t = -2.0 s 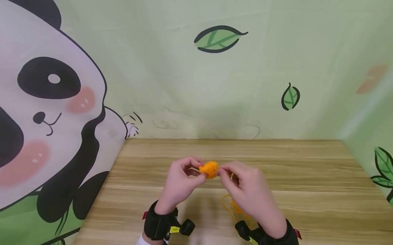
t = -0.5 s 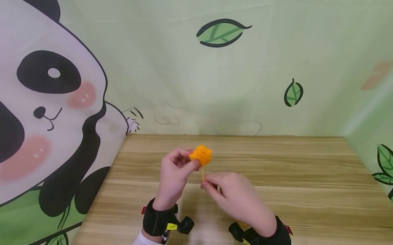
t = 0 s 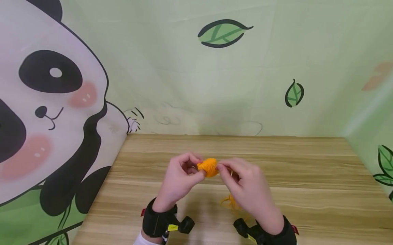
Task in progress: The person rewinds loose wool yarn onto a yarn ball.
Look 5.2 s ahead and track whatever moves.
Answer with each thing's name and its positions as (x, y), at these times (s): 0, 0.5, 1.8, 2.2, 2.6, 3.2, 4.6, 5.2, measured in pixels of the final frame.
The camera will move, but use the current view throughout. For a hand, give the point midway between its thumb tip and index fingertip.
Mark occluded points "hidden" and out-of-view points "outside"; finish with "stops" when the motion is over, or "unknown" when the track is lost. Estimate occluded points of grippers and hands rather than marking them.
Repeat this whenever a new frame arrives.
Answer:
orange yarn ball with loose tail: (209, 167) (210, 175) (218, 177) (205, 162) (201, 154) (212, 181) (203, 164) (211, 171)
left hand: (201, 166) (200, 172) (207, 175) (197, 162) (195, 157) (202, 176) (196, 163) (201, 169)
right hand: (213, 165) (212, 163) (217, 161) (207, 171) (200, 180) (210, 166) (205, 173) (216, 164)

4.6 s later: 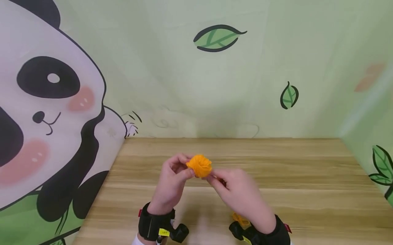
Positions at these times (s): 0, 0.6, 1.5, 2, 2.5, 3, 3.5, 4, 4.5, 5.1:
orange yarn ball with loose tail: (200, 166) (208, 173) (189, 153) (187, 151) (194, 157) (197, 188) (195, 164) (193, 154) (208, 173) (211, 166)
left hand: (192, 165) (198, 171) (182, 155) (182, 152) (191, 160) (189, 180) (188, 162) (188, 156) (203, 167) (210, 161)
right hand: (202, 175) (212, 166) (199, 182) (201, 202) (224, 168) (236, 150) (213, 156) (196, 168) (209, 160) (213, 156)

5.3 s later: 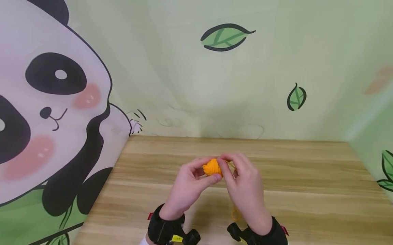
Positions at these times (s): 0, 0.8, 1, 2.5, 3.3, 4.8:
orange yarn ball with loose tail: (212, 167) (208, 162) (207, 159) (209, 165) (193, 150) (203, 158)
left hand: (217, 165) (204, 157) (204, 156) (204, 160) (192, 148) (197, 155)
right hand: (216, 157) (210, 166) (209, 168) (213, 163) (204, 183) (203, 179)

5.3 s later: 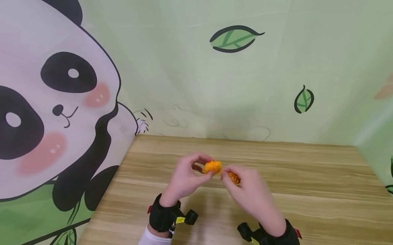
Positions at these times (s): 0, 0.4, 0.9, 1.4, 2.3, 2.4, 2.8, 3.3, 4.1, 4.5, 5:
orange yarn ball with loose tail: (213, 167) (217, 178) (212, 170) (202, 150) (218, 186) (218, 185) (208, 161) (215, 175) (210, 162) (206, 157) (202, 154)
left hand: (211, 164) (214, 174) (206, 164) (199, 149) (212, 180) (211, 179) (203, 158) (212, 171) (204, 159) (201, 154) (197, 152)
right hand: (217, 171) (221, 165) (214, 169) (209, 184) (215, 165) (216, 164) (208, 180) (218, 167) (209, 177) (212, 174) (211, 179)

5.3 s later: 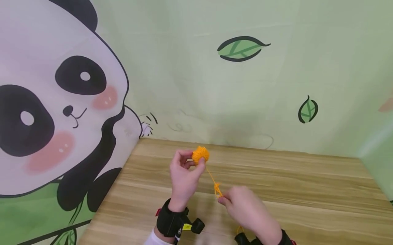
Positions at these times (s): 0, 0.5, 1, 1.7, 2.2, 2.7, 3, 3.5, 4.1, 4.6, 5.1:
orange yarn ball with loose tail: (201, 155) (206, 159) (208, 161) (195, 153) (210, 178) (216, 201) (206, 169) (215, 164) (223, 192) (208, 165) (205, 155)
left hand: (197, 155) (203, 158) (204, 159) (194, 152) (208, 174) (210, 190) (202, 165) (210, 161) (217, 186) (202, 163) (202, 151)
right hand: (216, 197) (219, 196) (211, 189) (221, 203) (234, 173) (238, 161) (220, 176) (213, 185) (226, 170) (218, 170) (207, 185)

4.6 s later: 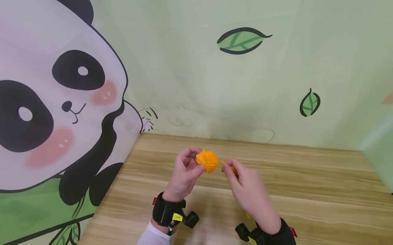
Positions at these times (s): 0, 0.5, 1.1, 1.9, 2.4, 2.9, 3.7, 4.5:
orange yarn ball with loose tail: (208, 161) (205, 150) (220, 176) (209, 157) (201, 150) (210, 164) (213, 183) (209, 164)
left hand: (202, 158) (201, 146) (215, 172) (203, 155) (198, 150) (205, 162) (208, 178) (205, 162)
right hand: (218, 165) (207, 180) (223, 164) (216, 169) (214, 182) (230, 168) (225, 161) (218, 173)

